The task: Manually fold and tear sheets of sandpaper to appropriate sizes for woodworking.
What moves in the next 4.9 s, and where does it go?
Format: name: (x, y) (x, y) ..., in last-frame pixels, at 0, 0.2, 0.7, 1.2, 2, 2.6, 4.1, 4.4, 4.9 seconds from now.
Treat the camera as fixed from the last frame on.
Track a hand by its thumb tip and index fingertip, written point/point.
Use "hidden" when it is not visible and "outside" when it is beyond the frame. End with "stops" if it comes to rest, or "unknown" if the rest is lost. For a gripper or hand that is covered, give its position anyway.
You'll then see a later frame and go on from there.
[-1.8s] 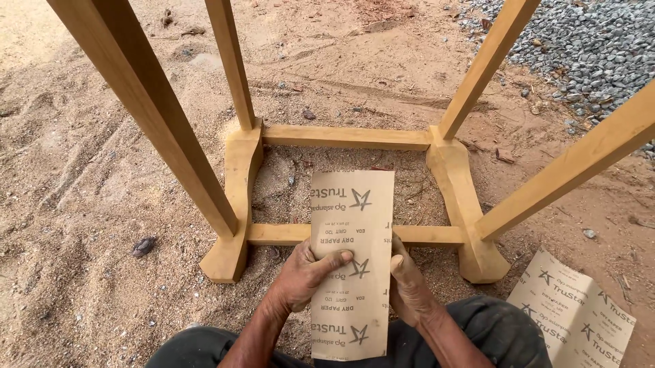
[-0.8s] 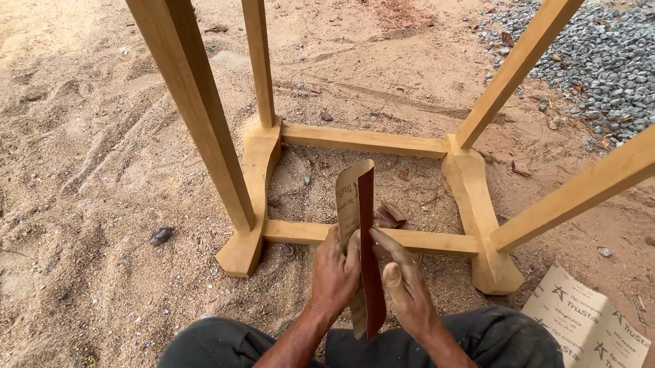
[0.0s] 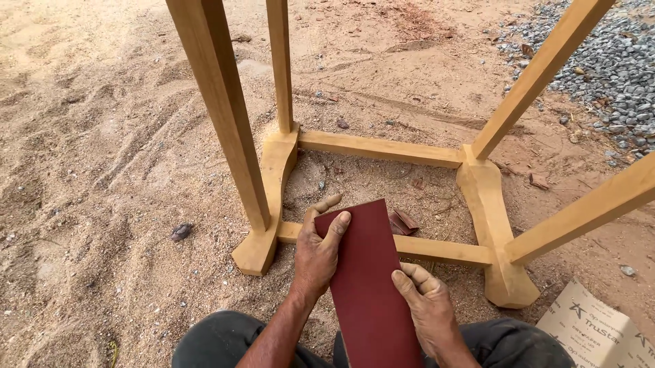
red sandpaper sheet with printed backing: (368, 286) (372, 291) (375, 294) (375, 296) (365, 297) (342, 278) (372, 283) (382, 261) (404, 276)
left hand: (347, 216)/(342, 203) (349, 222)/(347, 215) (353, 227)/(351, 219) (359, 231)/(355, 219) (336, 215)/(333, 208) (300, 196)/(296, 194) (334, 213)/(328, 204) (331, 213)/(297, 187) (395, 260)/(385, 261)
right hand: (398, 272)/(388, 265) (414, 255)/(395, 244) (393, 238)/(393, 220) (398, 218)/(393, 218) (386, 253)/(375, 253) (382, 294)/(384, 312) (398, 271)/(387, 264) (414, 246)/(412, 239) (405, 262)/(400, 249)

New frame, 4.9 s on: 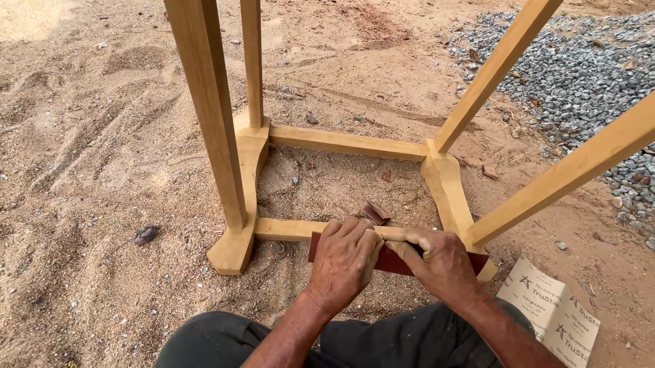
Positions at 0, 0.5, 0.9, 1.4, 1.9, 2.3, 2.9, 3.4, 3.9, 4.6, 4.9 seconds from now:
red sandpaper sheet with printed backing: (391, 258) (395, 264) (389, 265) (388, 273) (384, 269) (377, 263) (386, 274) (378, 265) (374, 269) (373, 266) (374, 262)
left hand: (382, 243)/(373, 244) (385, 248)/(376, 239) (387, 255)/(376, 251) (383, 259)/(374, 259) (380, 257)/(370, 259) (370, 258)/(359, 257) (378, 258)/(360, 257) (372, 251)/(358, 255) (363, 244)/(352, 244) (365, 238)/(362, 242) (363, 230)/(357, 242)
right hand: (391, 245)/(385, 233) (398, 255)/(401, 249) (404, 261)/(404, 253) (401, 263)/(402, 255) (421, 261)/(421, 260) (446, 258)/(438, 253) (401, 253)/(404, 253) (385, 257)/(385, 251) (380, 250)/(375, 241) (381, 245)/(378, 240) (380, 240)/(372, 233)

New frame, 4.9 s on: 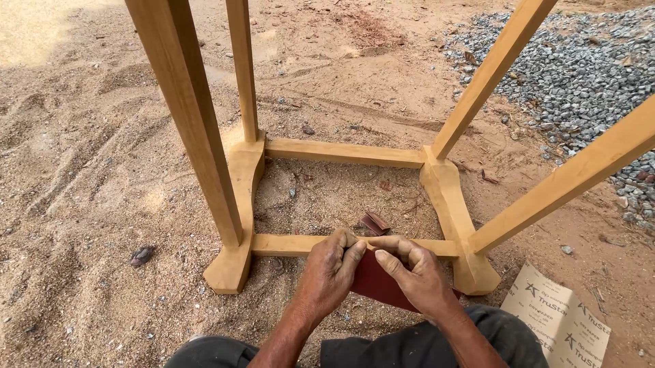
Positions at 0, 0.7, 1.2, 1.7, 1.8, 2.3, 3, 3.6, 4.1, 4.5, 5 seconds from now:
red sandpaper sheet with printed backing: (372, 278) (368, 281) (360, 269) (344, 258) (348, 268) (362, 257) (352, 247) (385, 270) (371, 277) (399, 286) (407, 330)
left hand: (360, 245)/(354, 258) (362, 239)/(354, 252) (336, 225)/(333, 237) (288, 205)/(286, 230) (282, 204)/(279, 231) (311, 230)/(295, 221) (334, 235)/(334, 232) (376, 255)/(372, 253) (327, 252)/(341, 251) (362, 242)/(341, 199) (409, 267)/(395, 258)
right hand: (378, 254)/(370, 247) (369, 247)/(364, 249) (383, 255)/(380, 255) (414, 259)/(412, 261) (421, 260)/(413, 262) (430, 261)/(420, 255) (405, 287)/(400, 262) (394, 288)/(396, 255) (423, 219)/(437, 182) (424, 209)/(412, 203) (417, 256)/(406, 253)

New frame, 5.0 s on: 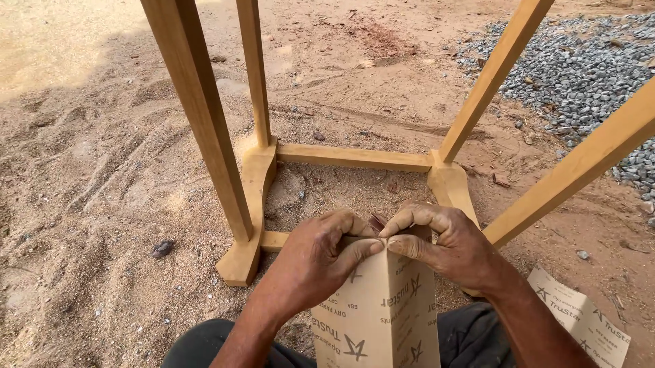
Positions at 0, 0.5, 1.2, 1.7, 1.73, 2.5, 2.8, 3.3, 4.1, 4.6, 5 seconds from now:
red sandpaper sheet with printed backing: (379, 307) (404, 311) (377, 308) (372, 308) (371, 309) (365, 294) (366, 289) (399, 272) (397, 229) (412, 227) (459, 211)
red sandpaper strip with printed backing: hidden hidden hidden hidden hidden hidden hidden (333, 269) (340, 227) (324, 220) (316, 199)
left hand: (379, 249)/(369, 242) (392, 242)/(385, 242) (362, 237)/(357, 248) (351, 227)/(347, 236) (350, 227)/(347, 235) (318, 229)/(321, 240) (315, 225)/(316, 239) (304, 220)/(307, 237) (327, 226)/(326, 231) (306, 218)/(307, 233) (312, 217)/(302, 221)
right hand: (392, 242)/(384, 241) (407, 240)/(399, 238) (382, 245)/(383, 244) (399, 257)/(396, 240) (400, 259)/(396, 243) (402, 245)/(398, 246) (402, 238)/(401, 245) (414, 232)/(411, 239) (404, 237)/(403, 233) (419, 232)/(414, 231) (467, 221)/(460, 228)

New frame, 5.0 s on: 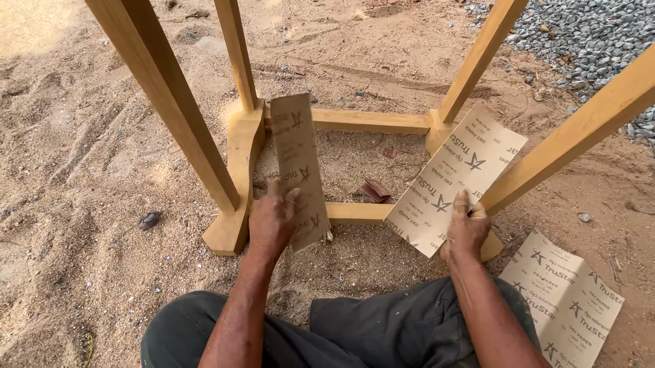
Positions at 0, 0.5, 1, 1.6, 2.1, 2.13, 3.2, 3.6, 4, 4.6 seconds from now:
red sandpaper sheet with printed backing: (455, 180) (454, 178) (399, 196) (349, 221) (356, 223) (359, 227) (363, 229) (364, 230) (362, 232) (360, 265)
red sandpaper strip with printed backing: (298, 172) (331, 255) (323, 270) stops
left hand: (294, 191)/(285, 196) (332, 273)/(330, 266) (332, 220)/(334, 224) (322, 208)/(325, 204) (331, 207)/(333, 212) (334, 208)/(335, 213) (333, 209)/(334, 202) (332, 209)/(333, 204) (332, 210)/(332, 206) (352, 226)/(349, 218)
right hand: (463, 191)/(456, 198) (464, 192)/(457, 199) (390, 213)/(391, 206) (372, 236)/(343, 208) (363, 235)/(388, 193) (369, 225)/(389, 196) (365, 229)/(372, 212) (366, 230)/(371, 214) (364, 231)/(369, 218) (360, 228)/(356, 212)

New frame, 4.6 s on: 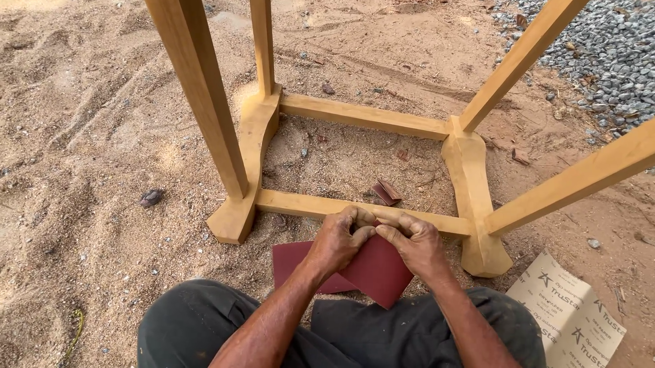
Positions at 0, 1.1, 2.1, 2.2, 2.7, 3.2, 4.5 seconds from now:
red sandpaper sheet with printed backing: (377, 268) (392, 248) (381, 251) (381, 253) (375, 250) (371, 221) (369, 225)
left hand: (374, 227)/(370, 218) (374, 226)/(368, 222) (364, 227)/(364, 209) (369, 226)/(364, 216) (368, 217)/(359, 220) (344, 197)/(346, 208) (341, 200)/(340, 210)
right hand: (380, 229)/(377, 212) (413, 217)/(411, 202) (396, 222)/(394, 214) (393, 222)/(390, 215) (389, 219)/(399, 190) (379, 232)/(379, 216) (407, 215)/(396, 217)

